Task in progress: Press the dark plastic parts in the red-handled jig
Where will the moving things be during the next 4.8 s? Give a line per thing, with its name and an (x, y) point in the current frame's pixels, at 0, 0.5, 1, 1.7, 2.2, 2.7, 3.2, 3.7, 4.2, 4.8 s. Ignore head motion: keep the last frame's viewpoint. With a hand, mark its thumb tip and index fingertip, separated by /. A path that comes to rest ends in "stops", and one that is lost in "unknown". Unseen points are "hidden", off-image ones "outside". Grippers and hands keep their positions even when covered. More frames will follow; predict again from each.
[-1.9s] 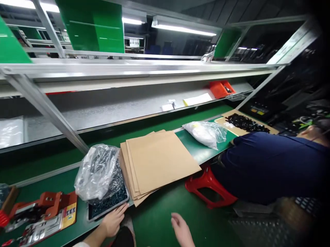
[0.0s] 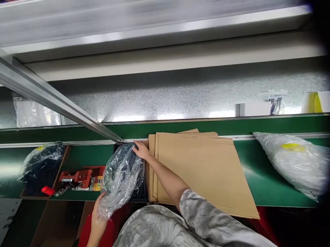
large clear plastic bag of dark parts: (122, 177) (119, 177) (119, 178) (114, 174) (115, 173) (120, 157) (122, 154) (125, 151) (133, 153) (135, 152)
right hand: (133, 147)/(133, 140) (128, 157)/(129, 147) (135, 148)/(134, 145) (132, 163)/(138, 154) (143, 170)/(146, 158) (108, 190)/(106, 174) (114, 166)/(113, 159) (118, 163)/(119, 157) (121, 167)/(123, 159) (124, 168)/(126, 160)

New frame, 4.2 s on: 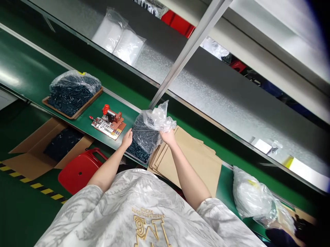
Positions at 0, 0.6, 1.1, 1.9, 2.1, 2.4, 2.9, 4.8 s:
left hand: (131, 131)/(132, 129) (129, 130)/(132, 128) (133, 134)/(133, 130) (133, 122)/(134, 121) (136, 120)/(138, 119) (138, 122)/(138, 120) (135, 122)/(136, 121) (132, 125)/(132, 124)
right hand: (158, 128)/(159, 124) (160, 130)/(161, 125) (162, 129)/(165, 124) (164, 132)/(167, 126) (165, 132)/(167, 129) (164, 135)/(166, 132) (165, 133)/(165, 131) (179, 140)/(170, 135)

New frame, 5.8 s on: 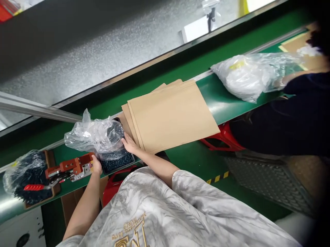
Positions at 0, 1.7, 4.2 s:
large clear plastic bag of dark parts: (98, 136) (98, 150) (98, 140)
left hand: (92, 154)/(101, 149) outside unknown
right hand: (122, 138)/(124, 132) (110, 161)/(109, 156) (154, 174)/(157, 176)

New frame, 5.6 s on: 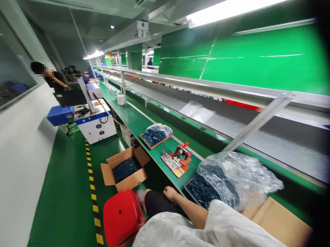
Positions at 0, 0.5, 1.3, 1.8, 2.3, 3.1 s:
clear parts bag with yellow label: (157, 132) (157, 132) (160, 131) (160, 131) (164, 129) (162, 136)
right hand: (165, 194)/(167, 196) (162, 127)/(162, 129) (167, 121)/(167, 124) (167, 128)/(166, 124) unknown

